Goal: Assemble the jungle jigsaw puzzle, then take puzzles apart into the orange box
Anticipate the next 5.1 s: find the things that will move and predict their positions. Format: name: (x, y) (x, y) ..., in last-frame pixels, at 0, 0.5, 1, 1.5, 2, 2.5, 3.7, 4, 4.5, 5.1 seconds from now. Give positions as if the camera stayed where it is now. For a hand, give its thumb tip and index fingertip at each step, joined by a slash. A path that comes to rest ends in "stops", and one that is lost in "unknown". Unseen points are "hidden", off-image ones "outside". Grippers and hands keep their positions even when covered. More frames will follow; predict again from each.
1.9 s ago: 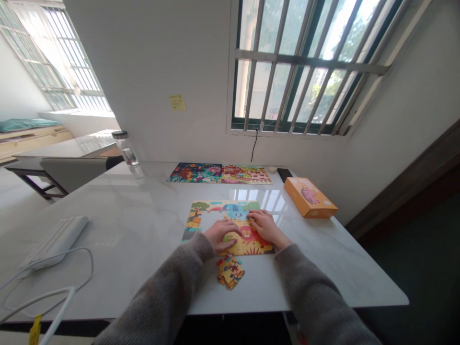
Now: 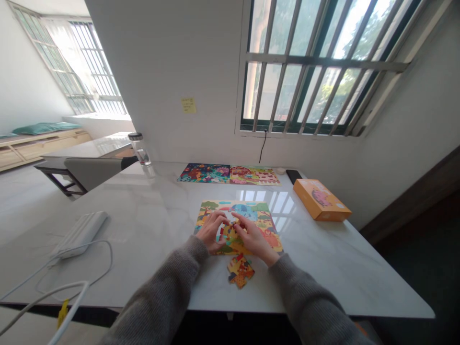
yellow monkey puzzle piece: (231, 231) (231, 226) (232, 228) (234, 225) (238, 225) (230, 221) stops
left hand: (218, 236)/(228, 225) (230, 238)/(232, 220) (221, 233)/(227, 223) (220, 229)/(225, 214) (215, 222)/(220, 218) (217, 226)/(224, 221) (223, 232)/(228, 222) (224, 234)/(229, 223) (234, 257)/(235, 251) (237, 285)/(237, 266)
right hand: (235, 225)/(230, 214) (235, 226)/(232, 212) (237, 233)/(231, 218) (242, 230)/(238, 211) (248, 226)/(243, 214) (235, 219)/(231, 213) (236, 224)/(229, 216) (236, 225)/(229, 217) stops

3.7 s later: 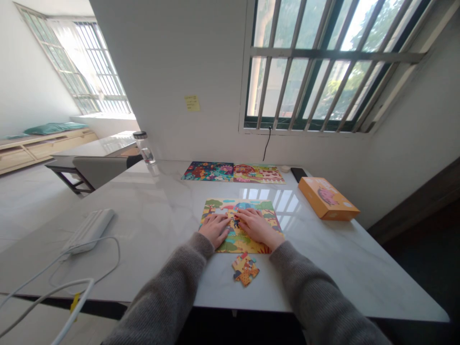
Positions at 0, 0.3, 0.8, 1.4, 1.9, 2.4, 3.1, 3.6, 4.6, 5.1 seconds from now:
orange patterned puzzle piece: (246, 268) (246, 268) (246, 268) (246, 269) (229, 222) (255, 265) (257, 269) (234, 235) (233, 222) (232, 222)
left hand: (227, 230)/(232, 221) (229, 232)/(233, 221) (239, 255)/(239, 250) (242, 283)/(242, 264) (220, 233)/(220, 225) (218, 229)/(220, 227) (257, 292)/(259, 265) (234, 248)/(239, 236) (230, 230)/(231, 215) (223, 230)/(227, 220)
right hand: (240, 223)/(233, 214) (240, 224)/(234, 216) (243, 224)/(235, 217) (243, 225)/(235, 217) (243, 224)/(235, 218) (233, 235)/(229, 217) (253, 215)/(247, 211) (248, 217)/(241, 213) (238, 221)/(234, 207) (236, 228)/(232, 215)

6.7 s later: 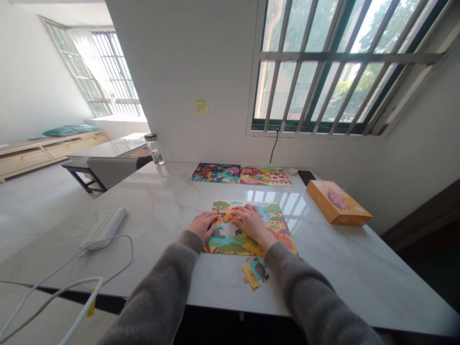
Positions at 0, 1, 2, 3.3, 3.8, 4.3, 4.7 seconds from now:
teal and yellow hippo puzzle piece: (255, 272) (255, 272) (258, 273) (242, 225) (238, 226) (235, 225) (226, 228)
left hand: (214, 224)/(220, 217) (222, 231)/(226, 219) (256, 292)/(252, 266) (231, 235)/(230, 230) (230, 231)/(233, 227) (231, 230)/(233, 219) (224, 233)/(230, 224)
right hand: (232, 221)/(231, 215) (234, 224)/(229, 215) (249, 219)/(242, 217) (250, 211)/(245, 204) (240, 220)/(235, 209) (238, 221)/(234, 209) (237, 232)/(233, 219)

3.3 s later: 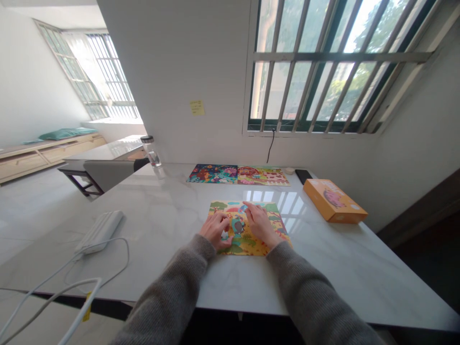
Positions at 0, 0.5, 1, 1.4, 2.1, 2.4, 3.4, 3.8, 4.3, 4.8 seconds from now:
jungle jigsaw puzzle: (244, 228) (244, 228) (244, 228) (244, 228) (244, 228) (244, 228) (244, 228) (245, 228) (243, 223) (239, 206)
teal and yellow hippo puzzle piece: (238, 225) (234, 226) (231, 225) (221, 228) (223, 231) (223, 231) hidden hidden hidden hidden
left hand: (228, 235)/(227, 231) (227, 231)/(230, 227) (228, 230)/(230, 219) (221, 233)/(227, 225) (215, 231)/(218, 228) (218, 233)/(220, 227) (218, 253)/(222, 236) (205, 251)/(209, 240) (204, 243)/(207, 236) (206, 220)/(209, 216)
right hand: (247, 211)/(242, 204) (236, 220)/(232, 209) (235, 221)/(231, 209) (234, 233)/(230, 220) (230, 235)/(226, 228) (230, 235)/(225, 230) (252, 244)/(245, 237) (289, 257)/(279, 248) (287, 249)/(275, 243) (273, 223)/(266, 221)

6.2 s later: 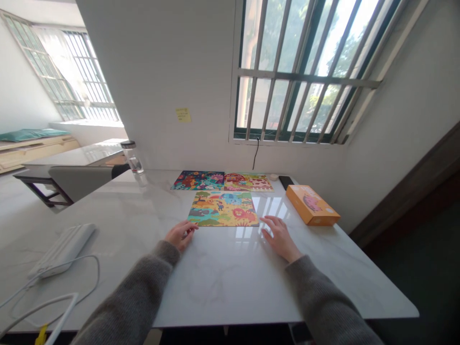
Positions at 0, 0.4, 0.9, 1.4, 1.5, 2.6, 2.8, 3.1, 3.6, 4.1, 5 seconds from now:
orange puzzle box: (312, 205) (312, 206) (300, 204) (275, 205) stops
left hand: (193, 230)/(198, 231) (195, 232)/(199, 232) (194, 232)/(199, 230) (195, 231)/(200, 230) (195, 231)/(199, 230) (216, 243)/(223, 242) (223, 245)/(227, 244) (222, 246)/(226, 244) (222, 246)/(226, 244) (221, 245)/(225, 244) (191, 228)/(190, 219)
right hand: (266, 228)/(261, 218) (307, 213)/(332, 207) (298, 216)/(321, 206) (273, 218)/(289, 212) (272, 218)/(288, 212) (244, 245)/(235, 239) (243, 245)/(236, 240) (243, 244)/(236, 240) (244, 245)/(237, 241) (245, 243)/(237, 238) (250, 233)/(248, 223)

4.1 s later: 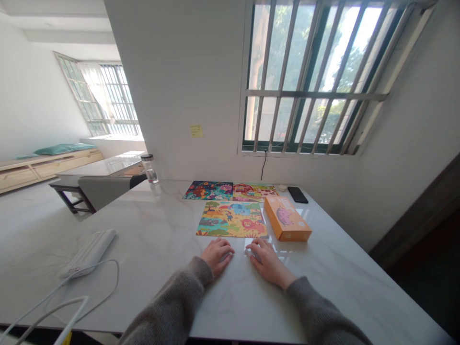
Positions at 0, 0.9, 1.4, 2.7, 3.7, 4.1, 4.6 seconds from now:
jungle jigsaw puzzle: (232, 219) (231, 219) (229, 237) stops
orange puzzle box: (286, 218) (286, 218) (286, 218) (320, 224) stops
left hand: (230, 256)/(234, 255) (201, 237)/(200, 229) (191, 261)/(192, 252) (191, 261)/(192, 256) (259, 269)/(258, 252) (260, 267)/(256, 256) (258, 256)/(254, 256)
right hand: (254, 255)/(246, 249) (259, 245)/(257, 234) (265, 283)/(259, 263) (320, 236)/(320, 223) (273, 251)/(264, 249) (275, 249)/(266, 246) (264, 265)/(253, 249)

